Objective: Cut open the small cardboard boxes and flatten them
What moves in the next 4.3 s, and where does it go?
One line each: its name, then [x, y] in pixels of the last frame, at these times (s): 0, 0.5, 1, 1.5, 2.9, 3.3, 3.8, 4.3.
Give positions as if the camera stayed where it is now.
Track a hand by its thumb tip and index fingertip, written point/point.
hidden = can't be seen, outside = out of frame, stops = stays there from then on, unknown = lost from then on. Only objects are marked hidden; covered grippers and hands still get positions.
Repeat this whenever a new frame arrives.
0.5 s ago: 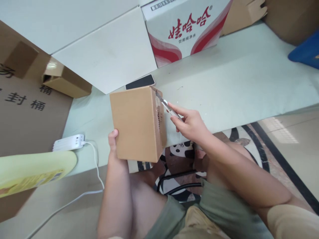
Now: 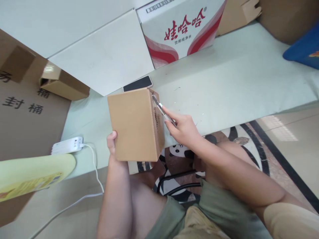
small brown cardboard box with torn flaps: [136, 125] [133, 118] [134, 115] [134, 113] [142, 109] [137, 110] [141, 122] [135, 126]
silver utility knife: [165, 112] [168, 117] [172, 109] [172, 119] stops
left hand: [115, 130]/[125, 122] [110, 128]/[119, 119] unknown
right hand: [168, 120]/[160, 107] [166, 123]/[158, 112] [171, 119]/[166, 111] [163, 117]/[162, 105] [161, 123]/[169, 100] [166, 114]/[168, 103] [171, 109]/[169, 103] [168, 110]/[168, 105]

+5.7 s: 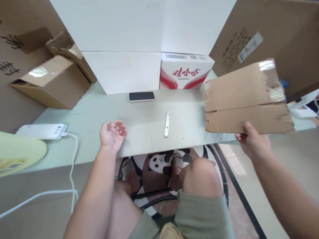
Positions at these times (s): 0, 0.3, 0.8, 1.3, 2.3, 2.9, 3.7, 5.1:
small brown cardboard box with clear tape: [52, 83] [52, 83] [52, 83] [52, 83] [107, 105] [142, 126] [140, 131] [124, 127]
left hand: [110, 122]/[119, 122] [112, 119]/[121, 120] [100, 120]/[104, 126] [80, 128]/[83, 129] [50, 134]/[57, 130] [107, 119]/[113, 116] [112, 128]/[112, 120] [93, 131]/[112, 124]

